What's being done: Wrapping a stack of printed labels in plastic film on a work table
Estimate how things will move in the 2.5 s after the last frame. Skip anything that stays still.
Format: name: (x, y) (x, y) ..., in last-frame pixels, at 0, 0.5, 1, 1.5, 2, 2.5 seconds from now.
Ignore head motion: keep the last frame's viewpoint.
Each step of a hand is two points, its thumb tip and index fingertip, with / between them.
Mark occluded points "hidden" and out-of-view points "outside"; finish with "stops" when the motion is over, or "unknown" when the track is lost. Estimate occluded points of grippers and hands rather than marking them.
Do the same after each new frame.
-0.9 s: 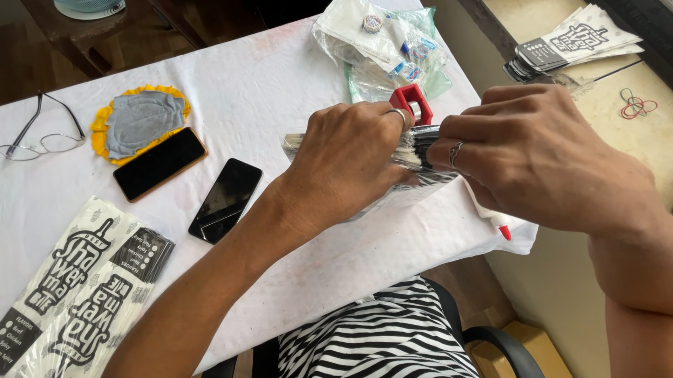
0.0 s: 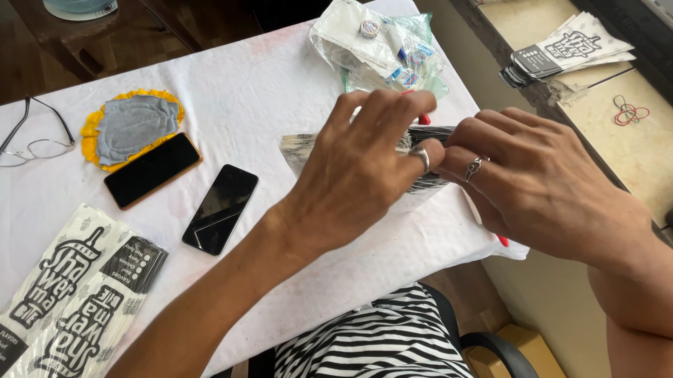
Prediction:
left hand: (427, 139)/(424, 141) (409, 149)/(401, 172) (418, 152)/(402, 180) (417, 138)/(398, 158) (421, 163)/(420, 105) (417, 171)/(420, 114)
right hand: (448, 161)/(448, 166) (450, 140)/(451, 156) (441, 148)/(447, 161) (444, 161)/(429, 153) (440, 154)/(441, 146) (444, 158)/(445, 145)

